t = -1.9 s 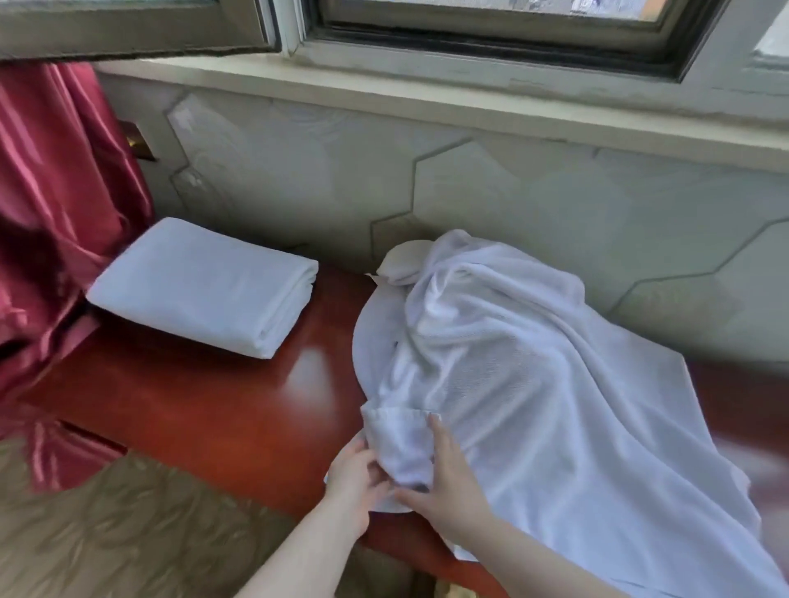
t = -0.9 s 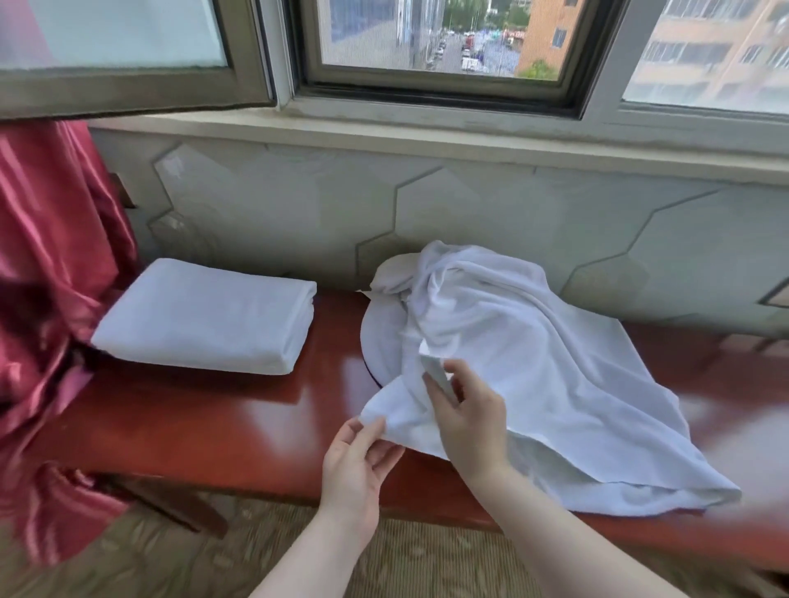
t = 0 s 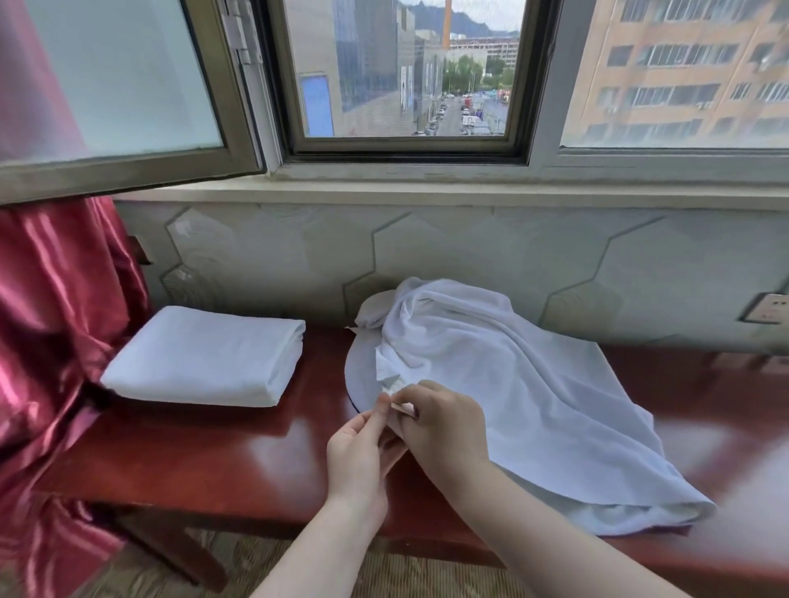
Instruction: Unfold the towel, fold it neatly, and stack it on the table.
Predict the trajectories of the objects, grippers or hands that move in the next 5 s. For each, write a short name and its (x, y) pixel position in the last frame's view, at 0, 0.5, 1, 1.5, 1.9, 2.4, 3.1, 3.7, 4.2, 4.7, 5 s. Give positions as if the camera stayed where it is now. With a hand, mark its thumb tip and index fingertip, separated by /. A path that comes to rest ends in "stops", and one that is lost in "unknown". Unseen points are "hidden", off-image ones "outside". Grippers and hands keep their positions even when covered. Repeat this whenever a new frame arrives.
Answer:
white towel: (524, 401) (525, 394) (521, 387) (528, 389) (509, 388) (482, 398) (484, 397) (497, 395) (499, 410) (486, 409) (480, 406)
left hand: (388, 395)/(406, 408) (424, 401)/(428, 409) (376, 352)/(383, 361) (379, 326)/(385, 337) (368, 331)/(372, 339) (320, 443)/(334, 455) (441, 461)/(443, 469) (408, 450)/(403, 450) (489, 486)/(489, 516) (531, 536)/(518, 540) (533, 529)/(525, 532)
right hand: (384, 407)/(401, 414) (415, 428)/(428, 418) (458, 431)/(452, 434) (466, 409)/(455, 406) (438, 430)/(453, 435) (458, 519)/(450, 498) (475, 520)/(472, 509) (624, 536)/(608, 531) (600, 539)/(599, 533) (544, 529)/(528, 511) (534, 514)/(539, 511)

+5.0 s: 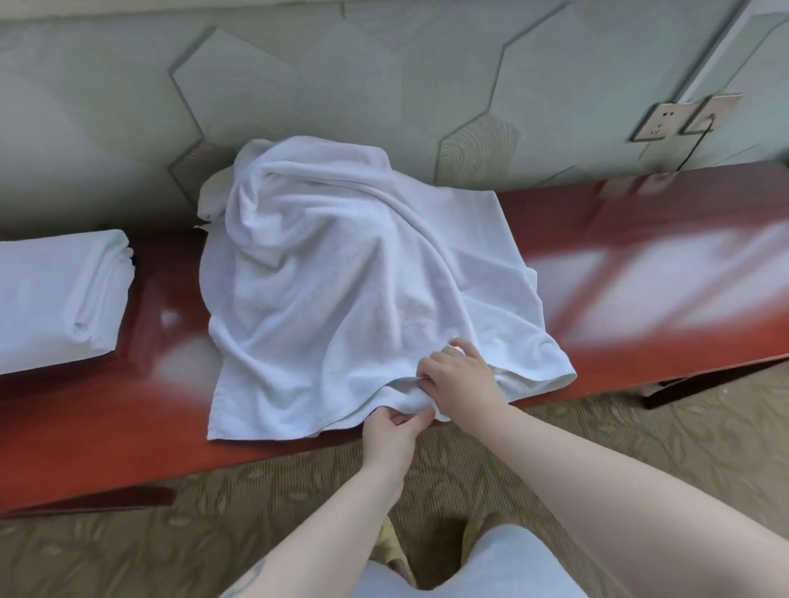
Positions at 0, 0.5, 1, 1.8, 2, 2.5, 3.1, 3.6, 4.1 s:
white towel: (364, 296) (373, 296) (390, 289) (402, 304) (408, 303) (416, 303) (417, 306) (425, 303) (423, 304)
left hand: (429, 408)/(423, 411) (413, 378)/(435, 397) (363, 365)/(386, 369) (444, 406)/(449, 418) (435, 415)/(441, 422) (438, 415)/(438, 418) (432, 421)/(424, 421) (539, 386)/(540, 403) (524, 411)/(517, 410)
right hand: (430, 392)/(434, 391) (445, 391)/(446, 390) (571, 343)/(560, 325) (634, 382)/(634, 363) (647, 393)/(643, 374) (617, 387)/(634, 371) (643, 394)/(650, 389) (633, 384)/(643, 383) (642, 387)/(634, 377)

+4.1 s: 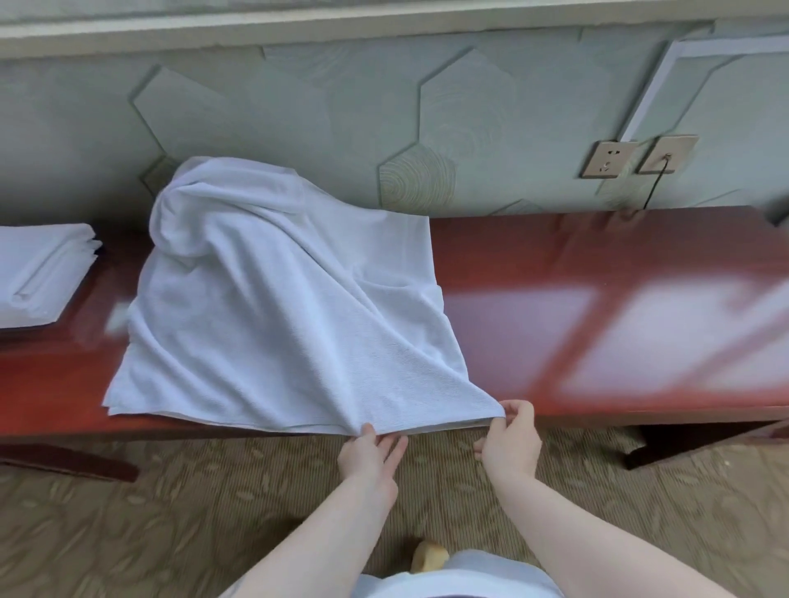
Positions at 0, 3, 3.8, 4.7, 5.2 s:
white towel: (290, 308) (291, 308) (293, 307) (296, 309) (271, 305)
left hand: (373, 424)/(377, 425) (308, 412)/(310, 416) (346, 405)/(353, 421) (329, 426)/(331, 423) (290, 413)/(290, 409)
right hand: (505, 419)/(498, 408) (487, 411)/(495, 409) (490, 413)/(495, 411) (469, 413)/(471, 425) (429, 352)/(428, 359)

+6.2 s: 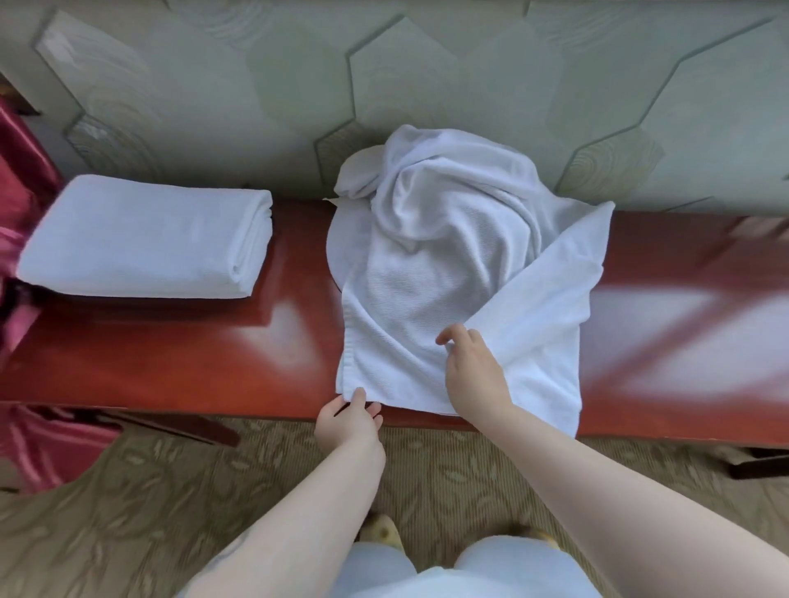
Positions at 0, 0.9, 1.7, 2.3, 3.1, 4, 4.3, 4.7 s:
white towel: (462, 284) (476, 269) (529, 247) (572, 237) (558, 250) (626, 199) (637, 221) (622, 229)
left hand: (358, 393)/(349, 398) (378, 362)/(370, 362) (532, 290)/(540, 287) (582, 222)/(617, 167) (624, 187)/(617, 174) (716, 35)/(700, 28) (733, 85)/(723, 74) (584, 100)/(587, 95)
right hand: (458, 351)/(442, 340) (448, 345)/(456, 333) (535, 283)/(534, 281) (595, 201)/(605, 192) (592, 363)/(590, 364) (658, 333)/(655, 320) (676, 315)/(714, 352) (695, 361)/(734, 367)

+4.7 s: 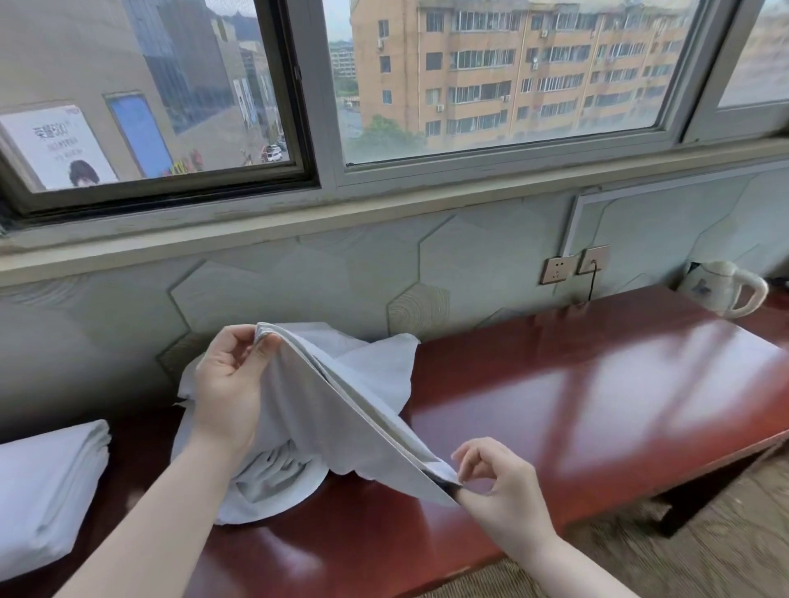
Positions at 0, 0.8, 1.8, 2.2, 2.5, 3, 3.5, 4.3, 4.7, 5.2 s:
white towel: (339, 407) (342, 392) (461, 11) outside hidden hidden hidden hidden hidden outside
left hand: (274, 334)/(270, 334) (252, 291)/(249, 295) outside unknown
right hand: (449, 485)/(468, 482) (470, 469)/(479, 469) outside unknown

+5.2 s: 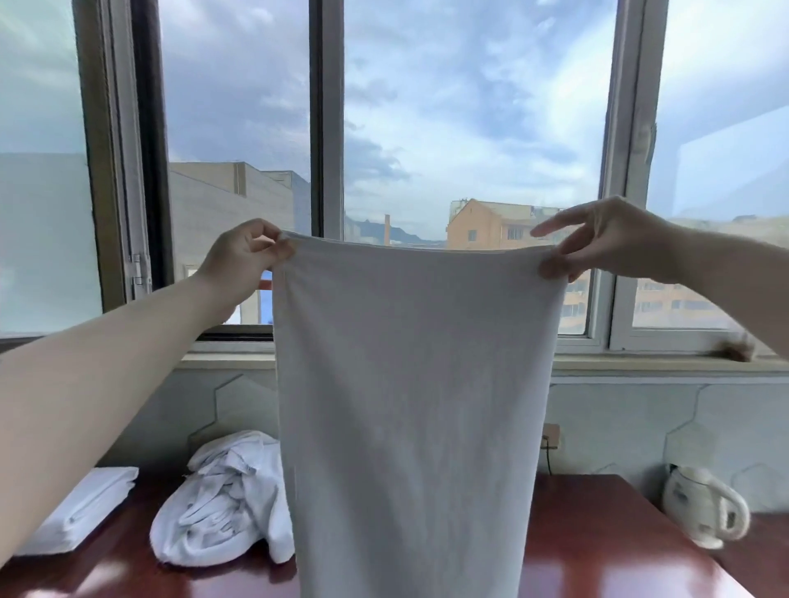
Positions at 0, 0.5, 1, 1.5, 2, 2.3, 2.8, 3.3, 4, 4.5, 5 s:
white towel: (413, 425) (446, 394) (489, 393) (513, 417) (443, 475) (365, 518) (295, 534) (274, 555) (288, 534) (333, 531) (417, 528)
left hand: (294, 239)/(285, 245) (352, 274)/(353, 280) (430, 306)/(430, 309) (456, 358)/(453, 363) (347, 452)/(350, 457) (248, 494)/(252, 502) (147, 557)/(150, 562) outside/(146, 597) outside/(383, 566) (427, 584)/(410, 542) (528, 548)/(513, 532)
right hand: (546, 274)/(533, 247) (530, 264)/(526, 261) (548, 289)/(546, 285) (512, 310)/(507, 314) (402, 359)/(397, 363) (342, 402)/(337, 404) (249, 434)/(245, 437) (232, 467)/(226, 466) (431, 595)/outside (422, 544)/(424, 540) (533, 523)/(525, 534)

